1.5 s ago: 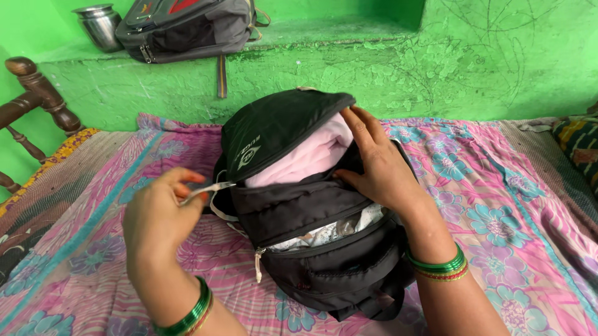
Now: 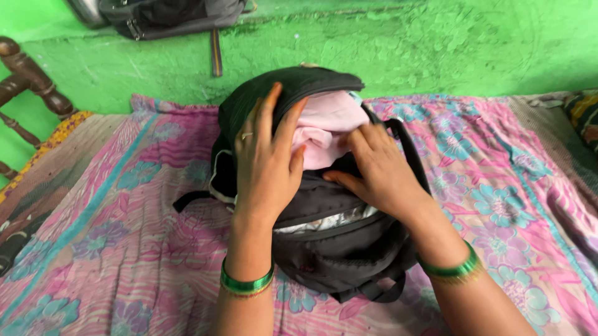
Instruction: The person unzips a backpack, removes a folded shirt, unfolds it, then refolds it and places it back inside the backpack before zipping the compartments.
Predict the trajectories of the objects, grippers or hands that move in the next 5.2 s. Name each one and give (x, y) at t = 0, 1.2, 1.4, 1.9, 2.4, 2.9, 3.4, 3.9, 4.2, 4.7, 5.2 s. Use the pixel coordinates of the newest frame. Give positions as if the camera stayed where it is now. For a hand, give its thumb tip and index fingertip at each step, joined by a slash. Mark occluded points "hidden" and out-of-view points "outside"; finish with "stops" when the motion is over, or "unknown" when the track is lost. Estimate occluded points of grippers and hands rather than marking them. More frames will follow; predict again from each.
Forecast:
black Rugzak backpack: (316, 187) (322, 185) (323, 186) (326, 182) (329, 183) (322, 183) (316, 188) (315, 183) (319, 183) (324, 181) (331, 180)
folded pink shirt: (325, 129) (335, 114) (346, 111) (324, 136) (324, 136) (324, 136) (324, 136) (324, 136) (324, 136) (324, 136) hidden
left hand: (308, 154)/(306, 97) (300, 132)/(304, 120) (329, 148)/(326, 134) (342, 175)/(327, 154) (309, 121)/(300, 124) (221, 138)/(222, 138) (260, 183)/(248, 186) (255, 185)/(241, 198) (255, 189)/(242, 196) (266, 165)/(261, 151) (321, 155)/(303, 128)
right hand: (329, 176)/(342, 143) (333, 175)/(337, 130) (338, 170)/(343, 126) (386, 141)/(382, 128) (391, 142)/(389, 133) (368, 137)/(380, 136) (352, 156)/(359, 150) (264, 217)/(266, 164) (258, 192)/(260, 168) (295, 162)/(298, 154) (388, 105)/(392, 101)

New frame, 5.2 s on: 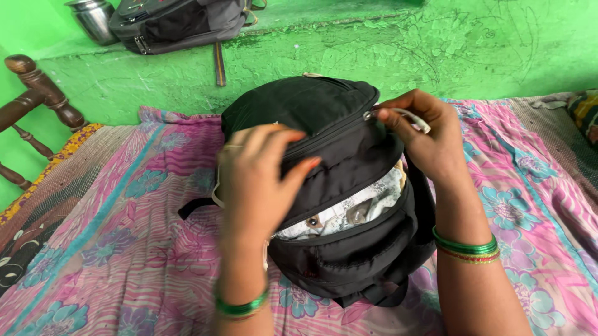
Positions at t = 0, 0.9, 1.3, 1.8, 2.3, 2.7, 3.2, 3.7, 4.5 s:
black Rugzak backpack: (325, 189) (320, 190) (325, 188) (321, 186) (317, 194) (324, 186) (305, 192) (317, 193) (314, 189)
left hand: (313, 165)/(295, 140) (316, 177)/(306, 165) (342, 165)/(320, 163) (313, 206)/(303, 200) (313, 223)/(304, 213) (359, 156)/(348, 132) (331, 205)/(326, 197) (241, 214)/(217, 163) (289, 176)/(241, 143)
right hand: (379, 115)/(383, 111) (332, 167)/(323, 157) (369, 152)/(366, 145) (371, 117)/(366, 123) (373, 116)/(351, 119) (365, 133)/(355, 122) (331, 115)/(332, 112) (375, 167)/(366, 158) (342, 200)/(358, 184)

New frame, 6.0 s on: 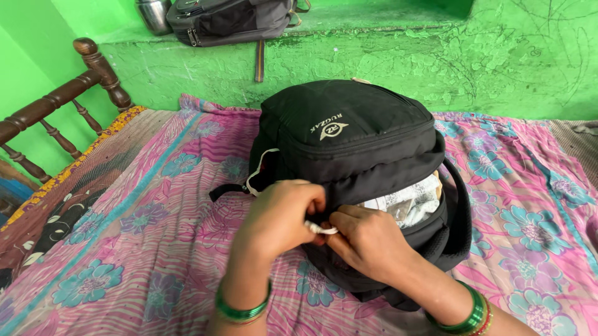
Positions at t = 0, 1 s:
right hand: (328, 237)/(335, 228) (454, 191)/(447, 193)

